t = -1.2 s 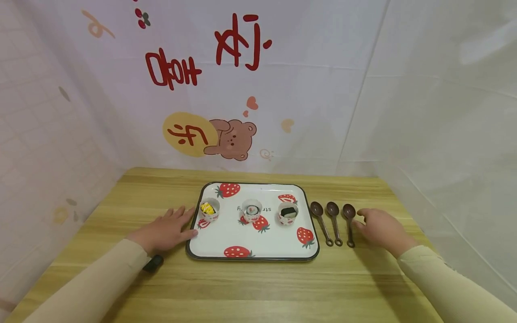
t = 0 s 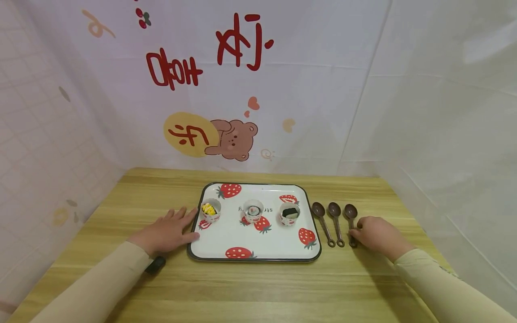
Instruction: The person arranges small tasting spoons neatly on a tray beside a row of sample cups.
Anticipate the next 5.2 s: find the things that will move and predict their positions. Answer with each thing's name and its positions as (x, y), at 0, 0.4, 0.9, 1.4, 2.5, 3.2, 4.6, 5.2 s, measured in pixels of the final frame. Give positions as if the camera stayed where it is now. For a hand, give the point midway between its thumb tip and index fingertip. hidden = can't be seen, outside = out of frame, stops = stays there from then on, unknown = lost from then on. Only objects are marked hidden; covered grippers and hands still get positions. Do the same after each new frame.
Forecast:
dark brown tasting spoon: (351, 223) (353, 222) (353, 220) (354, 213) (318, 200) (282, 203) (249, 210) (240, 214)
right hand: (358, 236) (360, 236) (360, 236) (359, 227) (322, 222) (288, 229) (250, 235) (242, 239)

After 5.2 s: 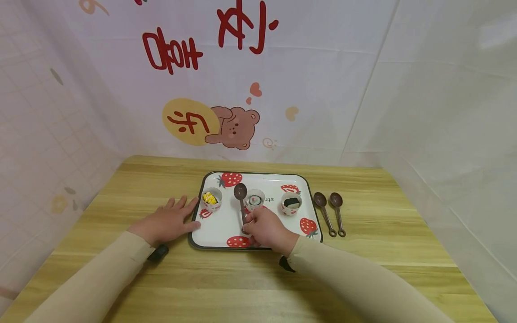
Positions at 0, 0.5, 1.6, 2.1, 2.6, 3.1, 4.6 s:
right hand: (243, 230) (237, 231) (234, 233) (235, 234) (235, 236) (234, 235) (294, 210)

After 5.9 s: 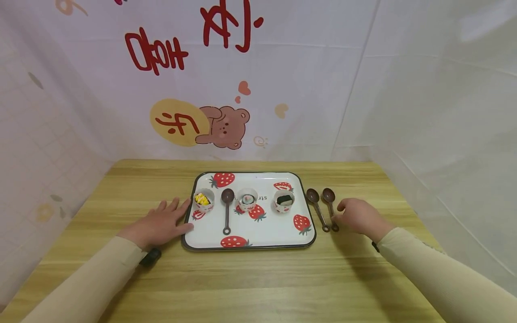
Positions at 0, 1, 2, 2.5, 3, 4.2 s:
right hand: (338, 217) (336, 228) (337, 228) (337, 227) (336, 227) (331, 222)

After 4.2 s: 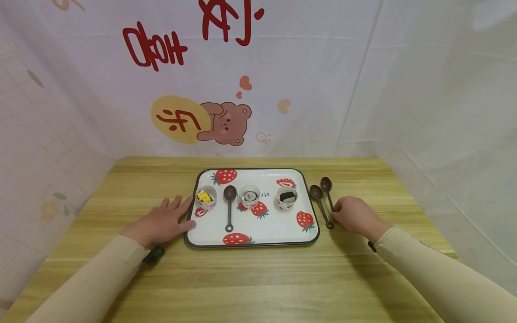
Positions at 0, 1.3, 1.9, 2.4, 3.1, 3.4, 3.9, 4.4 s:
dark brown tasting spoon: (330, 197) (319, 193) (315, 194) (313, 195) (310, 195) stops
right hand: (335, 219) (325, 216) (321, 217) (319, 218) (316, 219) (315, 219) stops

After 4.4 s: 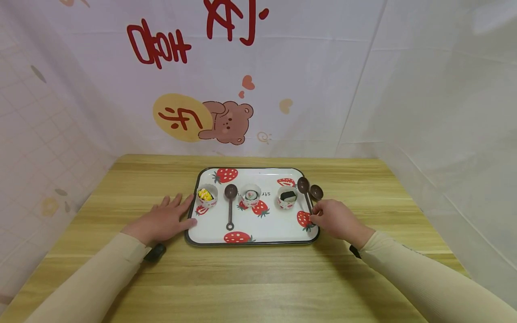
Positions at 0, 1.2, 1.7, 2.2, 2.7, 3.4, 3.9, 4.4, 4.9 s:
dark brown tasting spoon: (308, 197) (297, 194) (283, 197) (276, 200) (273, 200) (269, 202) stops
right hand: (314, 221) (303, 219) (290, 220) (283, 223) (279, 224) (275, 226) (275, 226) (275, 227) (283, 216)

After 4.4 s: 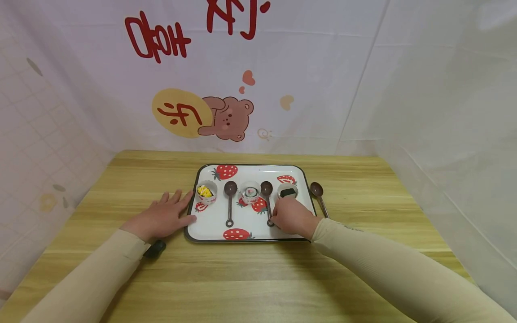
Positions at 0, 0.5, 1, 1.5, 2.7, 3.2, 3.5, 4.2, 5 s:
right hand: (275, 225) (283, 214) (317, 205) (324, 210) (325, 217) stops

